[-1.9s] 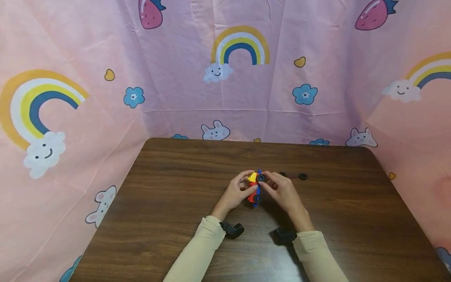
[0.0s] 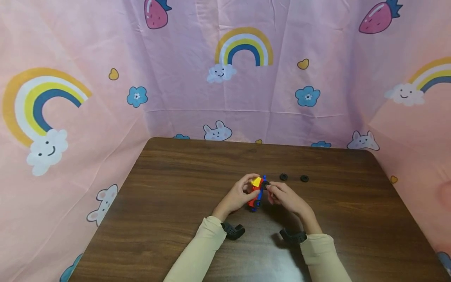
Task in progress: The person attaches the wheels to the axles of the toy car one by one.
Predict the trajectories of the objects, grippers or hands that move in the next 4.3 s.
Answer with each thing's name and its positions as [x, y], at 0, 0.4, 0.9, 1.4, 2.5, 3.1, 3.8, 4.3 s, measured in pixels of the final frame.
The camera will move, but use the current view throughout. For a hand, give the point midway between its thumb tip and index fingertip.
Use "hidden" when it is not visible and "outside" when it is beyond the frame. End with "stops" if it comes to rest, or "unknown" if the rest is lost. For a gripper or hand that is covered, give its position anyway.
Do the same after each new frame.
right hand: [260, 191] [260, 190] [258, 184] [254, 181] stops

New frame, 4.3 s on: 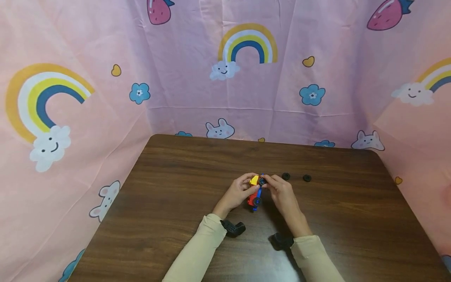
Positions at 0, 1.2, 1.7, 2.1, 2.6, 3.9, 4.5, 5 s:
red, yellow and blue toy car: [255, 193] [256, 193] [256, 190] [256, 185] [254, 178] [263, 181] [263, 178] [260, 177]
right hand: [255, 180] [256, 178] [257, 178] [262, 177] [267, 177] [267, 180] [276, 177] [287, 175]

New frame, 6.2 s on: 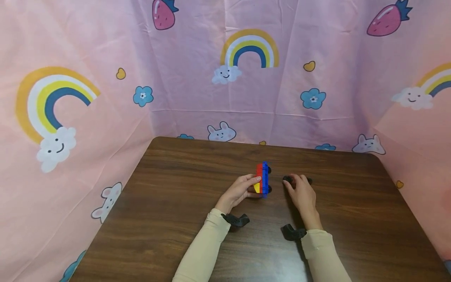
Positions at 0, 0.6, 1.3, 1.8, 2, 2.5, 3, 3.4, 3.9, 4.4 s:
black toy wheel: [287, 179] [286, 178] [283, 177] [277, 179] [274, 181] [271, 183] [267, 184] [265, 186] stops
right hand: [280, 178] [279, 177] [276, 176] [268, 180] [266, 182] [263, 184] [259, 186] [256, 187] stops

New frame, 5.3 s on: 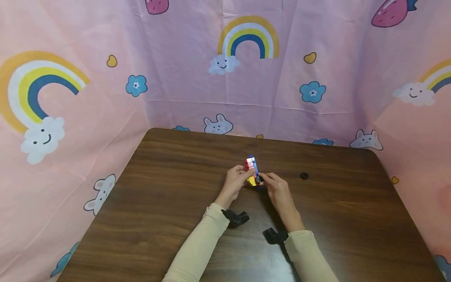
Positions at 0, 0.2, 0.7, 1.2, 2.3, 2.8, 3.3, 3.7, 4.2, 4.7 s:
right hand: [254, 177] [254, 177] [253, 178] [252, 178] [302, 171] [299, 173] [297, 174] [298, 173] [295, 171] [290, 171]

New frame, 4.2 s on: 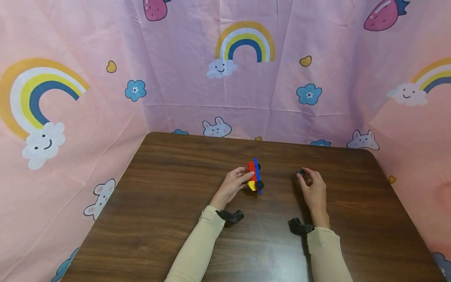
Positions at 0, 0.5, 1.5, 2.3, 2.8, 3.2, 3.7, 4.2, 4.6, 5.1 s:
red, yellow and blue toy car: [254, 176] [255, 177] [254, 177] [256, 178] [258, 181] stops
black toy wheel: [259, 185] [259, 186] [259, 186] [259, 188] [260, 191] [260, 191] [261, 193] [260, 196] [262, 196] [263, 194]
black toy wheel: [301, 172] [298, 172] [287, 172] [276, 172] [268, 172] [266, 172] stops
left hand: [245, 172] [246, 173] [246, 173] [247, 173] [249, 175] [250, 176] stops
right hand: [293, 171] [289, 172] [279, 172] [268, 172] [261, 173] [257, 174] stops

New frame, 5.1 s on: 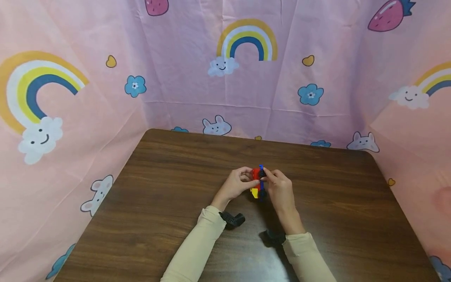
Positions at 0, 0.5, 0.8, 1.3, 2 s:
black toy wheel: [263, 174] [262, 174] [262, 174] [263, 170] [264, 183]
right hand: [256, 172] [257, 174] [256, 172] [261, 169] [275, 170]

